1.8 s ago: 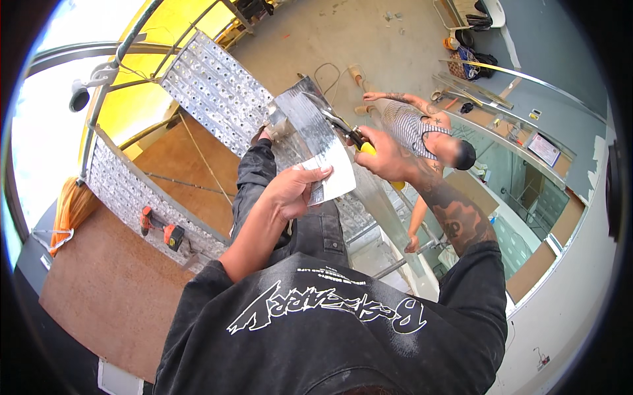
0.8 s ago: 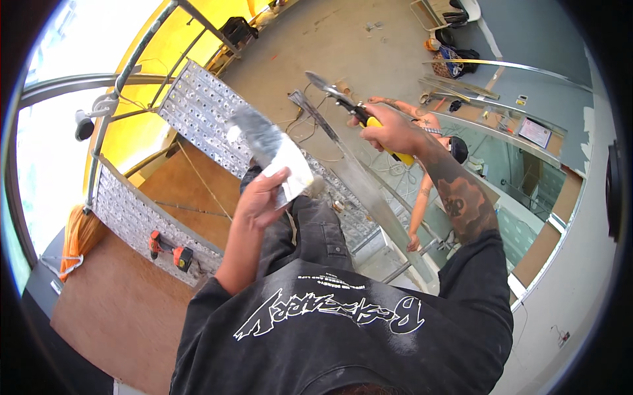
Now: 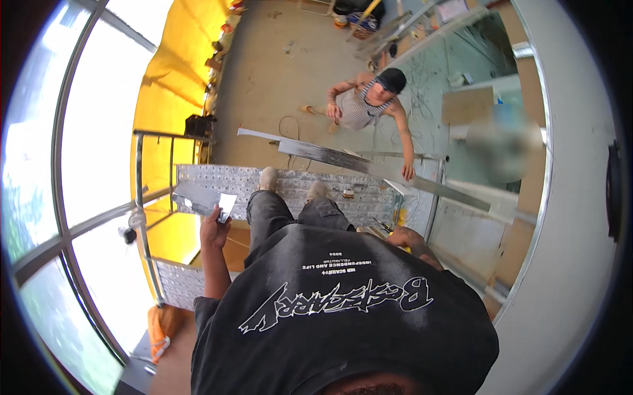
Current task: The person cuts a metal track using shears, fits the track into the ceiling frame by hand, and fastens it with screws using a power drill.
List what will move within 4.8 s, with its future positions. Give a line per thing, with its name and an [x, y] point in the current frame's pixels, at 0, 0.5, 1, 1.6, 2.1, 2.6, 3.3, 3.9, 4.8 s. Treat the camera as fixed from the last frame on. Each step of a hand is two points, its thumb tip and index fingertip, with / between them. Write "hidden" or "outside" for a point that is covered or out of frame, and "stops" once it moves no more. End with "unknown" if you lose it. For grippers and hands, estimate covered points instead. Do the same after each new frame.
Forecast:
yellow-handled metal shears: [386, 233] [352, 262] [313, 293] [283, 307] [293, 309] [292, 300] [252, 296] [259, 300] [272, 291]
small sheet-metal offcut: [204, 200] [203, 124] [264, 104] [305, 156] [317, 160] [278, 93] stops
left hand: [216, 203]/[222, 207] [208, 133]/[213, 138] [265, 122]/[262, 128] [295, 160]/[289, 156] [308, 161]/[300, 164] [238, 86]/[246, 80] [259, 154]/[258, 147] [328, 195]/[332, 185] [355, 165]/[359, 150]
right hand: [389, 238]/[395, 236] [346, 273]/[350, 273] [306, 292]/[310, 298] [271, 303]/[274, 309] [283, 311]/[288, 315] [280, 298]/[281, 302] [238, 287]/[234, 295] [273, 299]/[271, 294] [276, 302]/[270, 294]

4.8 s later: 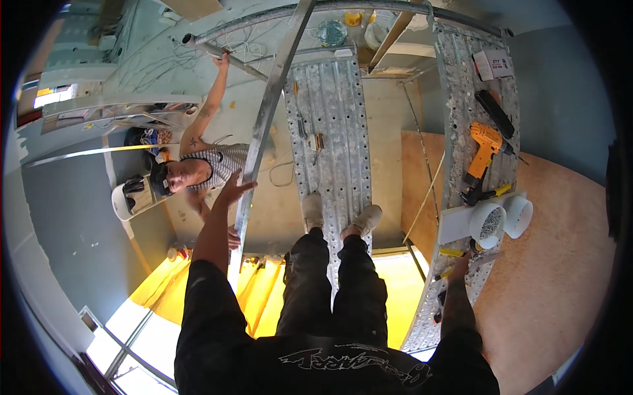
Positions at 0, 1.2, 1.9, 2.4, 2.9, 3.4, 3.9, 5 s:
long silver metal track: [259, 138] [319, 126] [328, 171] [389, 149] [435, 148] [436, 254] [435, 332] outside
left hand: [257, 182]/[243, 167] [330, 118]/[311, 132] [207, 272]/[210, 263] [230, 302]/[226, 293] [257, 293]/[249, 277] [305, 271]/[308, 250] [404, 181]/[399, 180] [524, 286]/[498, 309]
right hand: [471, 251]/[461, 250] [272, 295]/[284, 276] [296, 210]/[319, 199] [373, 135]/[381, 156] [447, 232]/[450, 212] [421, 365]/[442, 343] outside outside

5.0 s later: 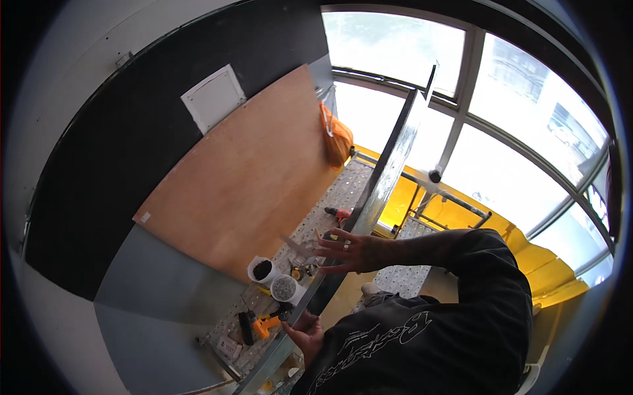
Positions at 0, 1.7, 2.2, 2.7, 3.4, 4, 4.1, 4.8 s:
long silver metal track: [348, 242] [289, 180] [165, 72] [116, 76] [111, 90] [120, 109] [120, 108] [117, 103]
left hand: [279, 321]/[297, 310] [229, 214]/[204, 192] [116, 139]/[69, 102] [66, 153]/[34, 127] [63, 170]/[39, 147] [66, 178]/[46, 152] [67, 179]/[47, 152] [64, 173]/[47, 153]
right hand: [350, 267]/[323, 267] [481, 117]/[472, 90] unknown

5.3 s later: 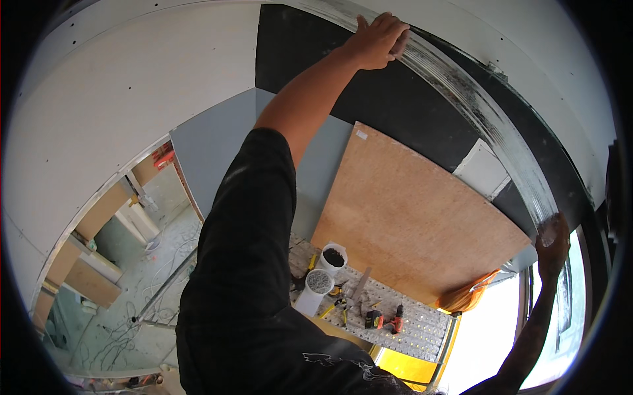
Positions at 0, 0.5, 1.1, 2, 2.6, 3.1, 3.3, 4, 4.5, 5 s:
long silver metal track: [473, 99] [472, 102] [474, 100] [474, 99] [477, 93] [487, 84] [483, 83] [550, 132] [546, 162] [532, 136]
left hand: [390, 51]/[406, 26] [390, 54]/[406, 27] [395, 52]/[412, 28] [393, 50]/[409, 25] [394, 39]/[405, 18] [397, 32]/[408, 11] [390, 29]/[399, 6] [440, 48]/[472, 32] [521, 144]/[550, 133] [523, 124]/[546, 117]
right hand: [545, 234]/[561, 209] [539, 236]/[557, 212] [545, 236]/[563, 213] [547, 225]/[564, 203] [554, 214]/[569, 191] [566, 197]/[577, 175] [562, 190]/[573, 166] [563, 172]/[577, 149] [557, 187]/[569, 169] [475, 313]/[482, 311]

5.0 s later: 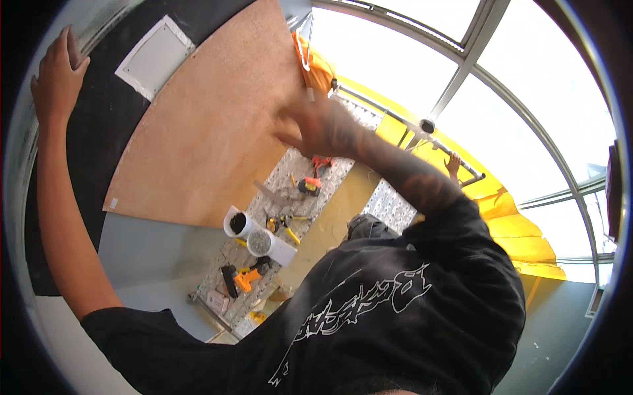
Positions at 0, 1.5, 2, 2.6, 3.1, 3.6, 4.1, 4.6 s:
long silver metal track: [84, 41] [81, 43] outside outside outside hidden hidden hidden
right hand: [279, 135]/[284, 117] [400, 141]/[400, 145] [379, 35]/[381, 37] outside outside outside outside outside

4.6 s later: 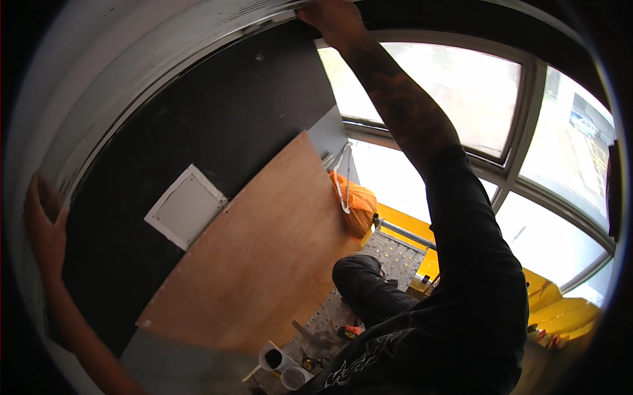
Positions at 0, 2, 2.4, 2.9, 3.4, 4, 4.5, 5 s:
long silver metal track: [129, 84] [83, 174] [89, 165] [112, 120] [125, 89] [135, 81] [134, 77] [128, 92]
left hand: [52, 203]/[34, 172] [73, 211]/[42, 190] [71, 206]/[39, 189] [56, 214]/[34, 197] [51, 210]/[30, 193] [48, 211]/[28, 196] [45, 215]/[27, 201] [49, 212]/[29, 196]

